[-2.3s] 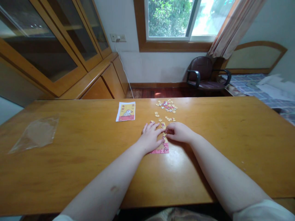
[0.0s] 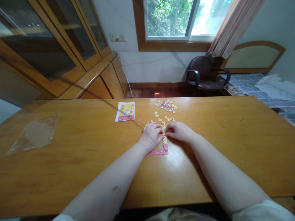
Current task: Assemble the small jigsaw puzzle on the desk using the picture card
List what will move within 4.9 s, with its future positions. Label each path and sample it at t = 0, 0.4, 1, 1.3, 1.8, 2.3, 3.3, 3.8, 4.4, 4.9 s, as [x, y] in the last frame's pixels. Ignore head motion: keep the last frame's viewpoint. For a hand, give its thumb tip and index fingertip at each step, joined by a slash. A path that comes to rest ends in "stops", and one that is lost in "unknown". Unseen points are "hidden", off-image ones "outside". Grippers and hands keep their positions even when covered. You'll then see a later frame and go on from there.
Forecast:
left hand: [163, 137]/[163, 134] [163, 137]/[162, 135] [163, 136]/[163, 134] [163, 136]/[163, 136] [164, 140]/[165, 136] [156, 129]/[156, 128] [164, 151]/[159, 149] [165, 151]/[160, 151] [147, 128]/[146, 126] [150, 127]/[150, 121]
right hand: [167, 134]/[167, 133] [170, 131]/[165, 132] [167, 132]/[165, 133] [168, 131]/[166, 132] [168, 127]/[164, 125] [167, 125]/[162, 123] [164, 126]/[160, 124] [165, 126]/[161, 124] [166, 124]/[162, 123] [166, 123]/[163, 122]

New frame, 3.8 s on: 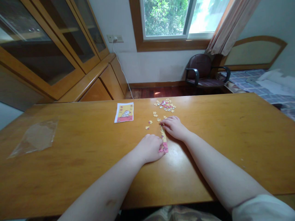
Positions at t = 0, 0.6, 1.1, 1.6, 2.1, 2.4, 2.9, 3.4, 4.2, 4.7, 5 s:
yellow jigsaw piece: [159, 120] [159, 120] [159, 120] [159, 120] [159, 120] [156, 123] [153, 128] [151, 130] stops
left hand: [165, 151]/[159, 151] [146, 128]/[145, 126] [149, 127]/[149, 121] [144, 128]/[148, 130] [146, 126]/[148, 125] [147, 126]/[149, 124] [151, 130]/[153, 129] [144, 126]/[148, 124] [147, 127]/[151, 122] stops
right hand: [164, 126]/[160, 124] [165, 124]/[161, 123] [165, 123]/[162, 122] [168, 120]/[165, 120] [161, 126]/[160, 121] [157, 133]/[156, 125] [166, 121]/[164, 120] [170, 118]/[168, 118] [157, 123]/[154, 118] [160, 119]/[154, 118] [156, 121]/[153, 121]

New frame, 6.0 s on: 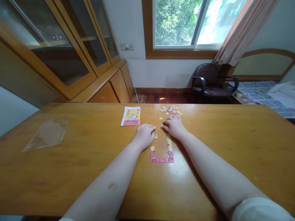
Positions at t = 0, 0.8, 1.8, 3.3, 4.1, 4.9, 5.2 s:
right hand: [162, 126]/[163, 125] [161, 128]/[161, 129] [159, 131]/[160, 128] [168, 118]/[167, 121] [181, 117]/[180, 120] [179, 126]/[176, 125] [175, 127]/[175, 126]

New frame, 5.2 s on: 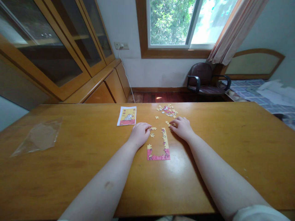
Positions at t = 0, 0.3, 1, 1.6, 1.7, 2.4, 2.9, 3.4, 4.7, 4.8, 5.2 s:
yellow jigsaw edge piece: [170, 126] [170, 127] [170, 129] [162, 131] [161, 131] [160, 130] stops
left hand: [148, 129]/[152, 128] [148, 129]/[152, 128] [149, 129]/[153, 128] [153, 133]/[157, 130] [153, 134]/[158, 130] [155, 136]/[158, 132] stops
right hand: [170, 126]/[171, 125] [170, 126]/[172, 127] [170, 130]/[171, 130] [163, 131]/[163, 130] [164, 129]/[163, 127] [165, 131]/[163, 132] [165, 131]/[164, 132] stops

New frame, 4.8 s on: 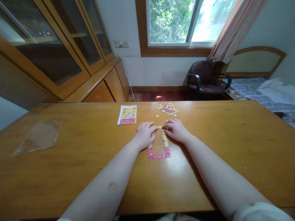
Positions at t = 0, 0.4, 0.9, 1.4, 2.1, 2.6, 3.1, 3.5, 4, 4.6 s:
left hand: [155, 134]/[158, 128] [155, 135]/[159, 129] [153, 131]/[155, 127] [149, 128]/[153, 126] [148, 129]/[153, 129] [150, 128]/[153, 127] [149, 128]/[153, 127] [148, 127]/[151, 126] [147, 126]/[150, 125] [146, 126]/[149, 125]
right hand: [164, 130]/[163, 129] [165, 130]/[163, 128] [164, 130]/[162, 130] [164, 130]/[161, 128] [163, 131]/[160, 130] [170, 124]/[167, 123] [172, 122]/[169, 121] [179, 121]/[174, 120] [179, 123]/[174, 123] [175, 126]/[174, 127]

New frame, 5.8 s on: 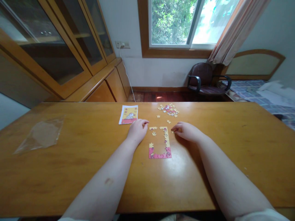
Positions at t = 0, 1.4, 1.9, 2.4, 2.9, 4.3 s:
yellow and red jigsaw piece: [173, 130] [165, 130] [159, 131] [152, 130] stops
left hand: [146, 125]/[148, 124] [153, 134]/[154, 135] [158, 132]/[158, 133] [151, 131]/[151, 131] stops
right hand: [176, 132]/[172, 132] [167, 132]/[164, 132] [161, 133]/[162, 132] [164, 131]/[162, 131] stops

